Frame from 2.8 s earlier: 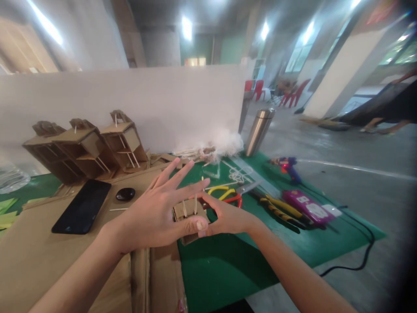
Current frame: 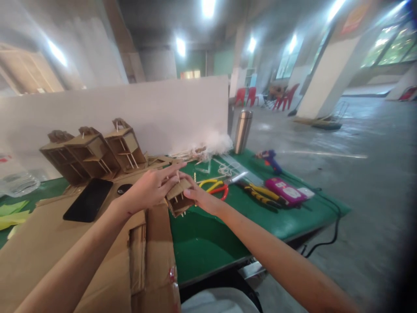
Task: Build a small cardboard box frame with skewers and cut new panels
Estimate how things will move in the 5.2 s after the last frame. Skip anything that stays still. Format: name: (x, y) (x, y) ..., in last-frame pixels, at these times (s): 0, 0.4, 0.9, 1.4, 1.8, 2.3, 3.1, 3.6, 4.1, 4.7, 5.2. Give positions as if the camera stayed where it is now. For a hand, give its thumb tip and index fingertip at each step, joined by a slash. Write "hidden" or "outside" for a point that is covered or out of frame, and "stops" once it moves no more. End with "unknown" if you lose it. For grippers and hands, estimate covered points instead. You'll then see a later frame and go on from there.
small open cardboard box: (180, 197) (181, 199) (177, 202) (173, 199) (172, 198) (168, 196) stops
pair of wooden skewers: (180, 202) (181, 200) (182, 199) (177, 198) (175, 196) (161, 192) stops
long translucent glue stick: hidden hidden hidden hidden (226, 154) (179, 169) (168, 197) (168, 198) (170, 202) (169, 198) (170, 202)
left hand: (179, 177)/(188, 163) (182, 181)/(190, 167) (183, 183)/(193, 171) (178, 181)/(187, 169) (174, 178)/(179, 169) (155, 170)/(154, 160) (159, 204)/(161, 203) (160, 205)/(163, 204) (163, 209)/(167, 212) (160, 204)/(162, 201) (163, 205)/(164, 204)
right hand: (183, 191)/(175, 174) (186, 186)/(176, 177) (216, 160)/(219, 156) unknown

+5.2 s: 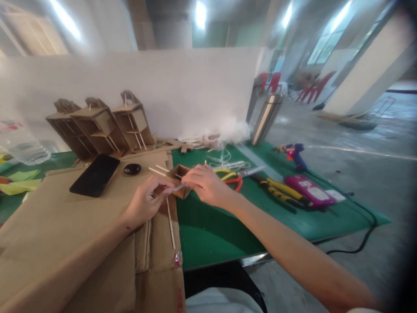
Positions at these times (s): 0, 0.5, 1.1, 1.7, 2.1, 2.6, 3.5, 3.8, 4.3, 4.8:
long translucent glue stick: (179, 187) (180, 194) (179, 184) (179, 188) (181, 190) (181, 189) (263, 149) (264, 150) (265, 151) (254, 156)
left hand: (171, 189)/(172, 188) (177, 199)/(175, 199) (171, 188)/(170, 188) (171, 191)/(173, 192) (171, 195)/(169, 202) (169, 193)/(164, 206) (160, 202)/(166, 203) (161, 200)/(171, 198) (164, 204)/(168, 202) (165, 204)/(166, 207)
right hand: (187, 182)/(183, 187) (190, 184)/(182, 192) (187, 183)/(184, 182) (182, 185)/(181, 186) (184, 185)/(183, 189) (183, 183)/(182, 188) (224, 152)/(221, 153) (242, 117)/(239, 117) (238, 119)/(238, 119) (231, 137)/(233, 137)

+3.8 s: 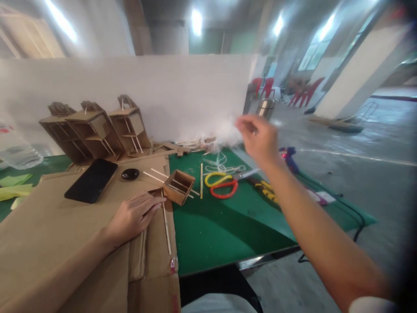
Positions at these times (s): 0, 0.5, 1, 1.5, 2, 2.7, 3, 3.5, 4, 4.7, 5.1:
blue hot glue gun: (288, 156) (288, 156) (288, 156) (288, 156) (288, 156) (288, 156) (288, 156) (288, 156) (271, 167) (230, 191) (227, 196)
long translucent glue stick: (258, 155) (259, 155) (249, 160) (250, 164) (246, 160) stops
left hand: (157, 205)/(167, 203) (160, 209)/(164, 207) (161, 209)/(162, 212) (159, 206)/(160, 212) (162, 209)/(162, 214) (183, 217)/(183, 219) (179, 213)/(180, 217) (175, 215)/(178, 220) (178, 217)/(187, 219) (191, 192)/(194, 194) (192, 197)/(192, 197)
right hand: (236, 123)/(233, 122) (233, 124)/(233, 123) (227, 141)/(229, 140) (228, 151)/(229, 149) (206, 163)/(206, 167) (183, 217)/(189, 225) (243, 176)/(240, 180) (290, 162)/(304, 164) unknown

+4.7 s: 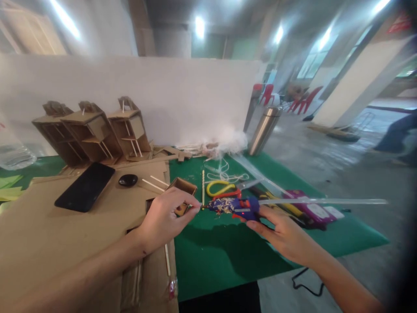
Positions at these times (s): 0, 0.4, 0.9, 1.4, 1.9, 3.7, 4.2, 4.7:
blue hot glue gun: (238, 208) (234, 211) (232, 212) (232, 213) (232, 213) (302, 164) (293, 168) (293, 168)
left hand: (195, 206)/(198, 209) (195, 210)/(195, 210) (197, 211)/(198, 211) (198, 211)/(199, 212) (196, 213)/(198, 216) (187, 209)/(188, 201) stops
right hand: (246, 218)/(237, 209) (242, 220)/(237, 214) (242, 223)/(236, 216) (241, 224)/(236, 217) (241, 224)/(236, 217) (304, 170)/(301, 175) (296, 177)/(298, 174) unknown

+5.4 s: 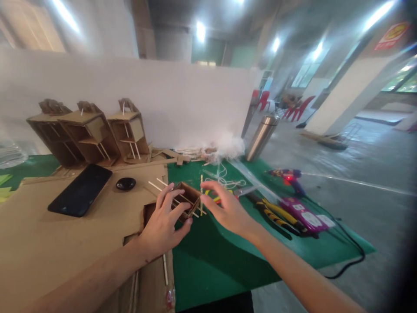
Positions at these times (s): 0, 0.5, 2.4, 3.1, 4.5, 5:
small open cardboard box: (185, 200) (184, 201) (189, 208) (187, 207) (189, 207) (191, 197)
pair of wooden skewers: (179, 200) (178, 197) (187, 204) (185, 205) (191, 196) (190, 197)
left hand: (185, 215)/(190, 208) (186, 215)/(191, 210) (195, 230)/(174, 179) (194, 226)/(176, 182) (189, 219)/(180, 183) unknown
right hand: (203, 195)/(200, 187) (196, 191)/(189, 193) (202, 218)/(195, 188) (199, 215)/(192, 187) (207, 226)/(191, 189) (207, 206)/(196, 183)

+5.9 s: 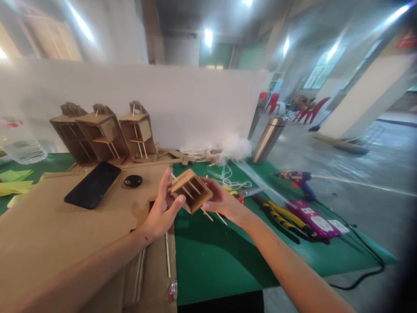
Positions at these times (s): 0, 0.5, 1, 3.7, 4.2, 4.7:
small open cardboard box: (192, 191) (180, 181) (167, 176) (178, 181) (178, 183) (180, 176)
pair of wooden skewers: (197, 196) (210, 209) (216, 191) (189, 217) stops
left hand: (182, 195)/(168, 170) (171, 183)/(168, 171) (159, 177)/(160, 173) (169, 182)/(164, 177) (171, 183)/(167, 178) (181, 187)/(173, 173)
right hand: (204, 205)/(198, 180) (196, 208)/(194, 215) (208, 184)/(207, 197) unknown

